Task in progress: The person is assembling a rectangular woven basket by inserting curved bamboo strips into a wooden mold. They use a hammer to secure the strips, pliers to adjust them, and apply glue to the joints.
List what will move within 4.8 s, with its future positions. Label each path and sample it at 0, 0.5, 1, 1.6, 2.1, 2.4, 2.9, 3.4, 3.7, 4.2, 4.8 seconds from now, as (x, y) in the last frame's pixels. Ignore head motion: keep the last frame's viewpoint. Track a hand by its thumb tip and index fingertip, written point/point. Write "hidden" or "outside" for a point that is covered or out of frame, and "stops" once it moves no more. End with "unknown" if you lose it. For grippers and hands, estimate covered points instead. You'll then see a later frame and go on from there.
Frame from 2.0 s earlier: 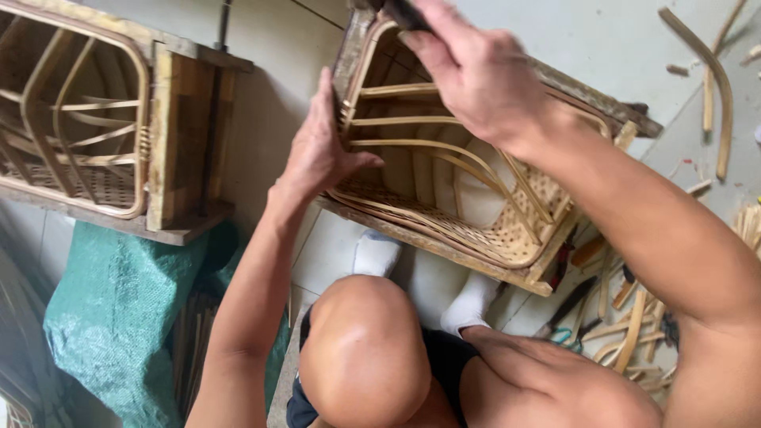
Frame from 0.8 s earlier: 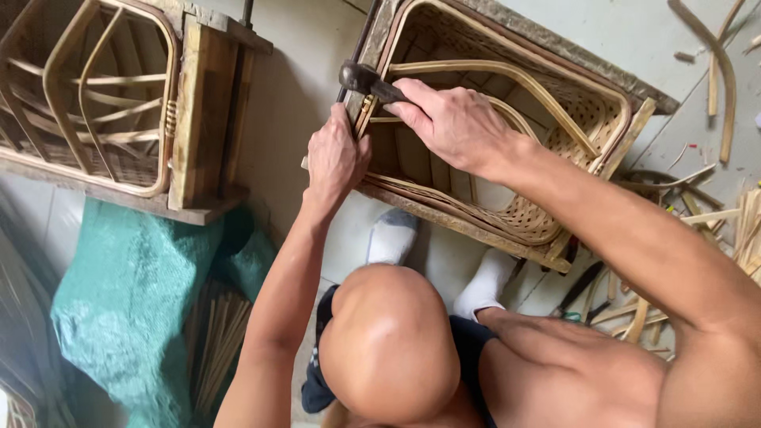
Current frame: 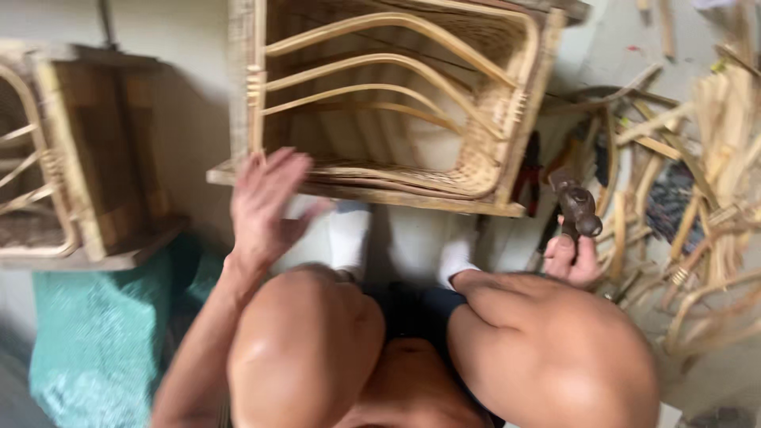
hammer: (575, 216) (519, 238) (539, 238) (501, 209) (550, 232) (512, 242) (507, 233) (507, 241) stops
woven basket in wooden mold: (386, 95) (386, 86) (379, 93) (382, 85) (378, 92) (381, 96) (379, 92) (366, 86) (366, 82) (372, 90) (380, 89)
thin curved bamboo strip: hidden hidden hidden hidden hidden hidden hidden hidden hidden (594, 33) (688, 136)
left hand: (329, 195)/(309, 157) (386, 205)/(390, 161) (375, 197)/(416, 184) (389, 196)/(420, 173) (376, 209)/(374, 160) (380, 206)/(373, 173) (376, 205)/(369, 175) (373, 204)/(370, 174) (373, 202)/(371, 169) (378, 204)/(377, 167) (411, 214)/(419, 172)
right hand: (535, 276)/(538, 260) (521, 323)/(526, 301) (524, 275)/(530, 251) (522, 224)/(522, 204) (517, 299)/(516, 278) (513, 315)/(509, 293) (506, 303)/(508, 285) (554, 192)/(562, 182) (553, 106)/(556, 93) (582, 37)/(593, 35) (731, 134)/(739, 122)

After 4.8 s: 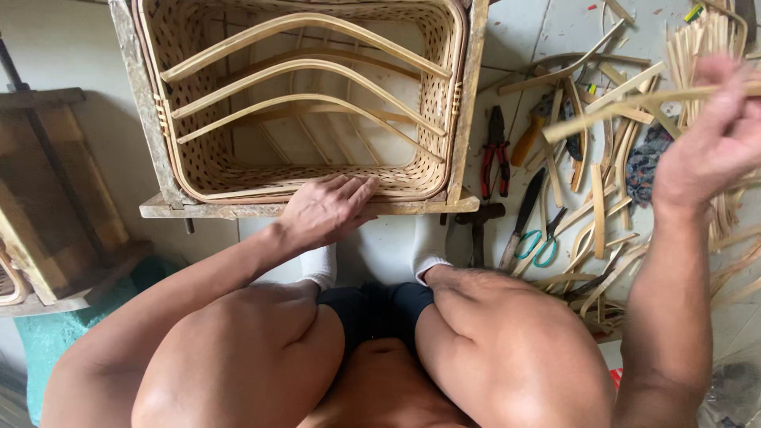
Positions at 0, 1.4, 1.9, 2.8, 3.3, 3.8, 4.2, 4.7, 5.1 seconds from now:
woven basket in wooden mold: (309, 95) (310, 101) (319, 85) (319, 85) (319, 85) (318, 100) (320, 99) stops
thin curved bamboo strip: (648, 100) (436, 130) (436, 124) (432, 135) (451, 86) stops
wide bent bamboo strip: (571, 69) (571, 69) (571, 69) (571, 69) (571, 62) (526, 150) (392, 148) (398, 143) (394, 140)
right hand: (699, 90)/(706, 75) (444, 25)/(439, 2) (426, 25)/outside (405, 32)/(404, 10) (537, 80)/(534, 67) (578, 40)/(568, 50) (405, 48)/(411, 13) (392, 49)/(396, 13) (384, 36)/(386, 3)

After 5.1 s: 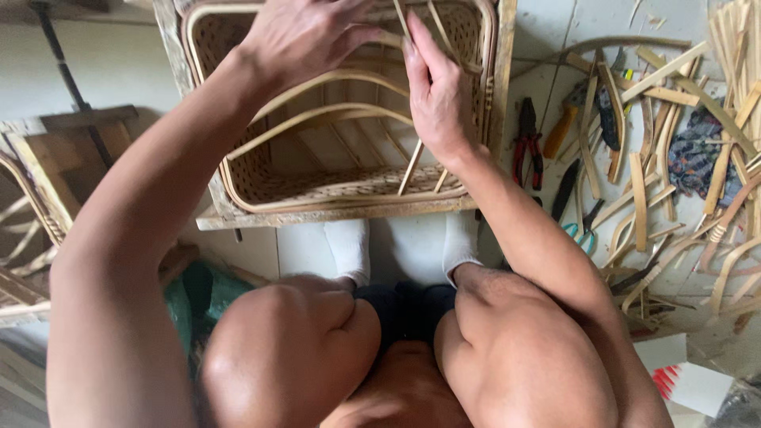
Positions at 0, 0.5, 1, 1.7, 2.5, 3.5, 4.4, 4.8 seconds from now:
woven basket in wooden mold: (351, 105) (351, 105) (351, 105) (352, 118) (360, 118) hidden (378, 117) (353, 123)
wide bent bamboo strip: (419, 145) (433, 148) (428, 95) stops
narrow bent bamboo strip: hidden hidden hidden hidden (356, 168) (386, 140) (353, 197) (353, 197)
brownish curved bamboo strip: (618, 119) (618, 119) hidden hidden hidden hidden hidden (624, 56)
right hand: (408, 44)/(410, 10) (419, 51)/(416, 20) (621, 82)/(633, 71) (724, 26)/(732, 2) (351, 51)/(350, 13) (364, 42)/(361, 14) (501, 60)/(504, 60) (628, 66)/(619, 62)

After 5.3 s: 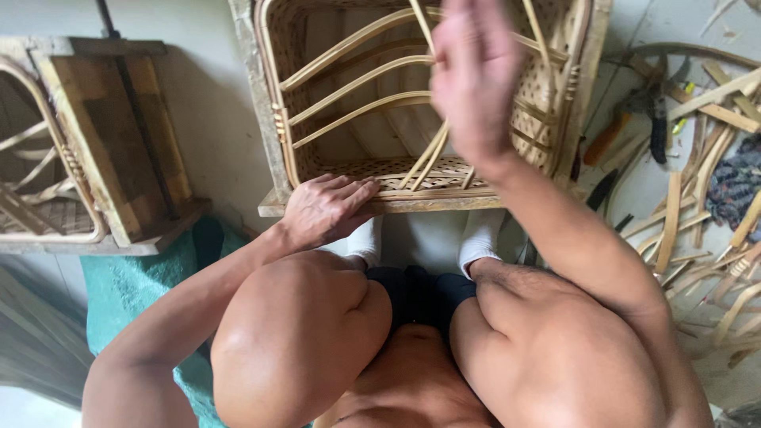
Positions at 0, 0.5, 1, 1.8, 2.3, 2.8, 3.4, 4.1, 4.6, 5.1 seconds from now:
red-handled pliers: (586, 133) (586, 133) (586, 133) (586, 133) (586, 133) (586, 133) (659, 167) (461, 160) (460, 165) (479, 166)
woven basket in wooden mold: (422, 89) (426, 90) (424, 88) (424, 78) (412, 76) (387, 83) (410, 80) (420, 79) stops
brownish curved bamboo strip: (434, 140) (415, 141) (411, 142) (408, 128) (410, 67) (386, 78) (403, 79) (410, 78) (410, 76) (405, 81)
left hand: (371, 213)/(373, 179) (372, 214)/(372, 182) (371, 213)/(374, 178) outside (385, 171)/(387, 149) (385, 191)/(381, 174) (391, 192)/(391, 178) (394, 196)/(397, 180) (398, 186)/(398, 169) (316, 185)/(322, 165)
right hand: (480, 14)/(467, 6) (408, 25)/outside (394, 37)/outside (389, 19)/outside (738, 83)/(733, 61) (552, 172)/(573, 151) (646, 217)/(649, 197) (516, 159)/(488, 133) (514, 164)/(523, 150) (554, 192)/(513, 146)

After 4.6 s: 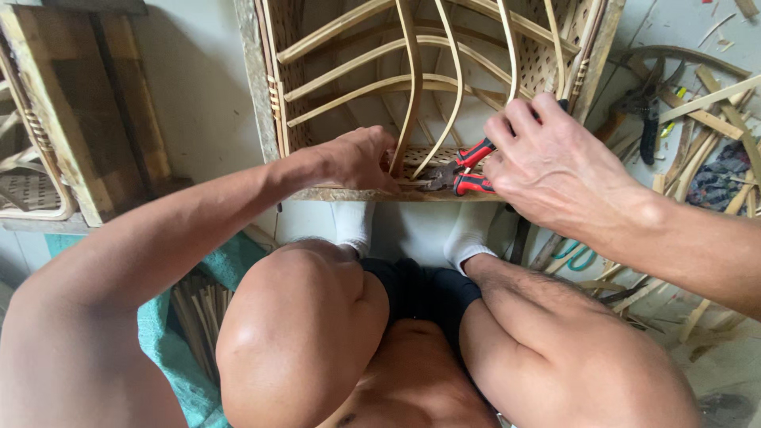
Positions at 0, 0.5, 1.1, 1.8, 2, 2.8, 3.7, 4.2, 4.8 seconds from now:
red-handled pliers: (461, 172) (475, 178) (390, 179) (697, 163) (592, 205) (567, 204) stops
woven basket in wooden mold: (422, 77) (428, 84) (431, 88) (413, 82) (406, 83) (418, 91) (410, 92) (430, 86) (425, 90)
short flat bamboo strip: (643, 223) (643, 223) (643, 223) (643, 223) (643, 223) (643, 223) (667, 219) (625, 249) (639, 240)
left hand: (396, 189)/(395, 171) (314, 185)/(321, 165) (345, 188)/(350, 185) (366, 206)/(371, 174) (367, 207)/(375, 176) (377, 213)/(385, 186) (392, 210)/(398, 183) (386, 215)/(395, 183) (381, 214)/(394, 180)
right hand: (519, 176)/(529, 163) (556, 207)/(520, 159) (450, 171)/(459, 155) (658, 187)/(666, 200) (575, 223)/(582, 233) (619, 210)/(645, 210) (675, 194)/(673, 193) (631, 217)/(631, 223) (693, 223)/(692, 223)

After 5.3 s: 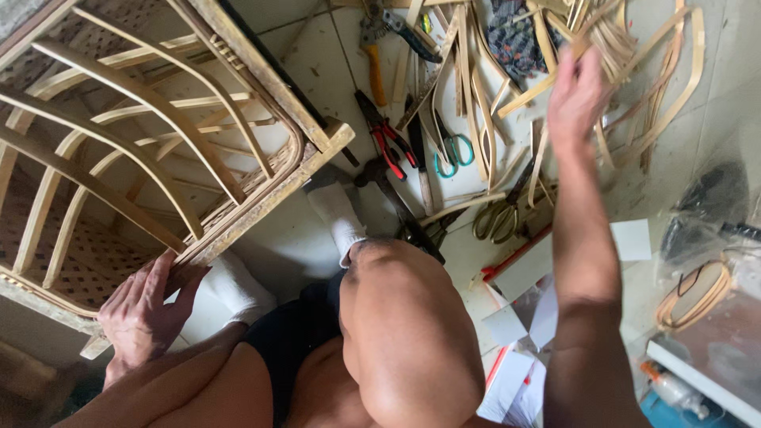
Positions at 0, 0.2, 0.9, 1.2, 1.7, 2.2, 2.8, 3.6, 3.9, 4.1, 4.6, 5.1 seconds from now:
woven basket in wooden mold: (113, 155) (117, 175) (163, 145) (165, 146) (127, 152) (127, 152) (127, 152) (148, 143) (145, 142) stops
wide yellowish bamboo strip: (537, 88) (427, 118) (124, 237) (124, 248) (146, 231) (172, 217) (97, 187) stops
flat tan bamboo strip: (458, 10) (458, 10) (458, 10) (458, 10) (458, 10) (458, 10) (458, 10) (458, 10) (462, 23) (465, 33) (472, 33) (473, 22)
left hand: (197, 274)/(172, 254) (204, 277)/(174, 251) (198, 292)/(170, 277) (201, 284)/(168, 268) outside unknown
right hand: (568, 57)/(564, 68) outside outside outside (12, 169)/outside (22, 155)/(23, 133) (266, 7)/outside unknown

